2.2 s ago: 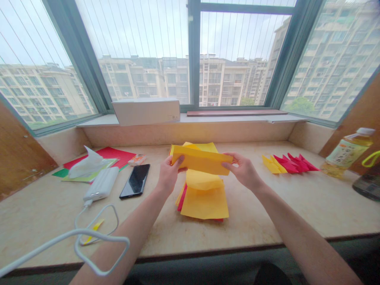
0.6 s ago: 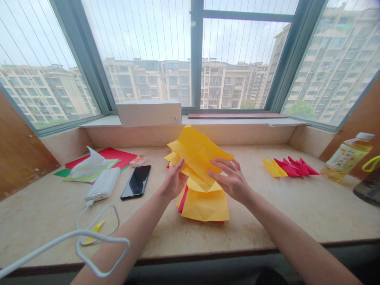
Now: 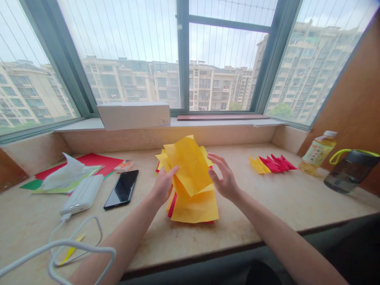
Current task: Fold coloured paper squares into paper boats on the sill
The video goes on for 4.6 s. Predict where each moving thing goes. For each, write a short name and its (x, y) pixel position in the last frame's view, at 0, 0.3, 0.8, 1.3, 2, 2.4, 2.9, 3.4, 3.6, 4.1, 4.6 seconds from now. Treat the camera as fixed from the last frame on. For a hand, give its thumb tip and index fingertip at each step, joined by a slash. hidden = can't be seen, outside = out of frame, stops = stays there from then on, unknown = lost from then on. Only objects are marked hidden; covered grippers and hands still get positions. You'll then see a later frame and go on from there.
yellow creased paper sheet: (189, 165) (194, 172) (198, 172) (202, 169) (202, 169) (206, 170) (203, 173) (198, 169) (198, 170) (198, 190) (188, 201)
left hand: (182, 167)/(181, 159) (186, 169)/(187, 161) (179, 164)/(183, 161) (172, 164)/(177, 163) (174, 169)/(178, 164) (172, 167)/(174, 163) (178, 172)/(178, 165) (174, 166)/(170, 157) (175, 166)/(170, 154) (167, 160)/(185, 169) (194, 189)/(200, 189)
right hand: (210, 171)/(207, 158) (209, 167)/(212, 152) (216, 160)/(213, 162) (226, 156)/(224, 157) (225, 163)/(224, 156) (233, 161)/(233, 157) (229, 160)/(228, 153) (223, 162)/(223, 150) (223, 162)/(221, 155) (225, 161)/(222, 154) (213, 167)/(211, 158)

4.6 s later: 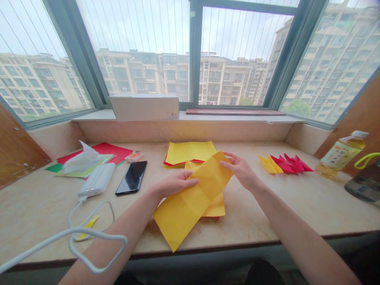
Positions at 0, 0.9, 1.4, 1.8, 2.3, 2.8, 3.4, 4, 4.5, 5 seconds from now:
yellow creased paper sheet: (195, 194) (197, 191) (199, 186) (200, 186) (199, 185) (202, 179) (204, 172) (209, 178) (206, 176) (206, 178)
left hand: (201, 183)/(206, 183) (201, 168)/(205, 170) (201, 169)/(206, 168) (199, 166)/(198, 162) (201, 168)/(201, 164) (200, 166)/(203, 172) (199, 164)/(195, 155) (182, 152)/(202, 161) (192, 164)/(194, 159) (192, 165)/(195, 159)

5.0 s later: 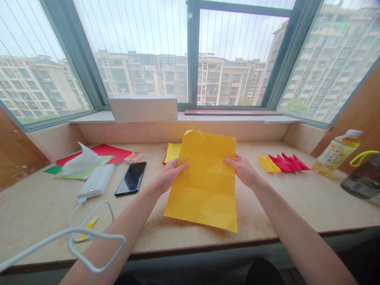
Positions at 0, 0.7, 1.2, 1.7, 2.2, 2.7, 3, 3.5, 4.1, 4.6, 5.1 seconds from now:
yellow creased paper sheet: (204, 178) (203, 168) (203, 173) (203, 168) (201, 170) (202, 170) (202, 171) (203, 171) (200, 166) (203, 169) (199, 174)
left hand: (191, 165)/(193, 159) (190, 163)/(190, 158) (182, 156)/(189, 159) (187, 161)/(185, 152) (189, 161)/(185, 152) (190, 161)/(184, 152) (189, 159)/(187, 153) (192, 162)/(189, 154) (189, 160)/(187, 151) (198, 177)/(204, 160) (196, 171)/(200, 164)
right hand: (224, 160)/(220, 154) (223, 162)/(219, 153) (221, 167)/(220, 162) (229, 151)/(222, 149) (219, 162)/(218, 155) (217, 164)/(216, 158) (219, 164)/(214, 157) (217, 164)/(212, 159) (219, 164)/(212, 158) (221, 167)/(210, 161) (215, 174)/(206, 165)

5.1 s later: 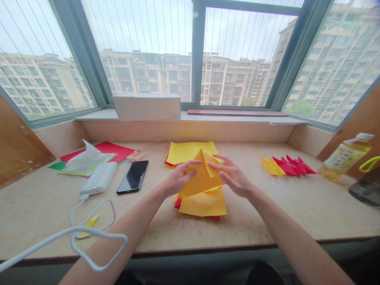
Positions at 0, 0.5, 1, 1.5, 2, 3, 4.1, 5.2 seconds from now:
yellow creased paper sheet: (202, 174) (200, 182) (198, 167) (199, 172) (196, 184) (199, 181) (204, 166) (208, 164)
left hand: (199, 171)/(203, 164) (203, 178)/(208, 169) (194, 160)/(191, 151) (196, 165)/(196, 157) (197, 179)/(201, 170) (198, 173)/(203, 176) (194, 165)/(194, 166) (198, 176)/(195, 157)
right hand: (218, 175)/(209, 165) (213, 179)/(206, 171) (218, 168)/(215, 158) (214, 175)/(210, 173) (212, 191)/(209, 190) (210, 178)/(209, 168) (217, 174)/(214, 174) (225, 158)/(223, 157)

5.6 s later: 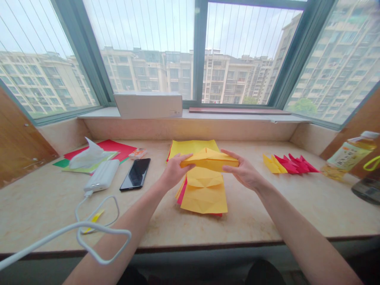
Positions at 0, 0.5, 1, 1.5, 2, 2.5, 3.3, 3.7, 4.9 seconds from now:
yellow creased paper sheet: (208, 160) (209, 162) (210, 161) (215, 161) (215, 164) (220, 157) (214, 152) (210, 152) (210, 156)
left hand: (194, 165)/(193, 155) (194, 168)/(196, 165) (199, 169)/(192, 174) (203, 173)/(196, 178) (203, 174)/(195, 178) (198, 165)/(198, 156) (196, 160)/(191, 150) (195, 158)/(187, 146) (193, 166)/(190, 158)
right hand: (223, 168)/(220, 151) (221, 164)/(222, 162) (229, 158)/(235, 147) (230, 158)/(229, 153) (228, 162)/(223, 164) (244, 148)/(235, 149) (239, 151)/(235, 160) (234, 153)/(241, 140) (233, 159)/(234, 150)

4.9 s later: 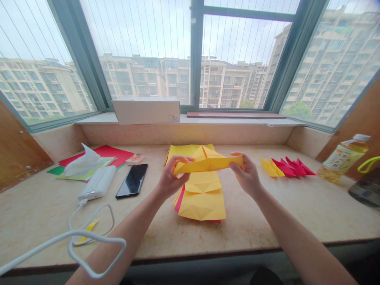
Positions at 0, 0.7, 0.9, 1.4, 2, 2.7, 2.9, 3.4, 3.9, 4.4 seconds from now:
yellow creased paper sheet: (208, 161) (212, 152) (212, 151) (212, 152) (206, 154) stops
left hand: (191, 171)/(187, 163) (190, 161)/(187, 156) (181, 155)/(184, 153) (191, 169)/(194, 160) (187, 160)/(187, 153) (188, 160)/(187, 161) (185, 160)/(183, 157) (184, 161)/(176, 155) (183, 157)/(186, 156) (184, 157)/(179, 150)
right hand: (230, 164)/(231, 155) (234, 162)/(236, 160) (232, 164)/(234, 161) (235, 160)/(238, 158) (227, 163)/(229, 160) (224, 166)/(226, 164) (223, 167)/(224, 165) (223, 165)/(225, 164) (227, 162)/(228, 160) (224, 162)/(227, 159)

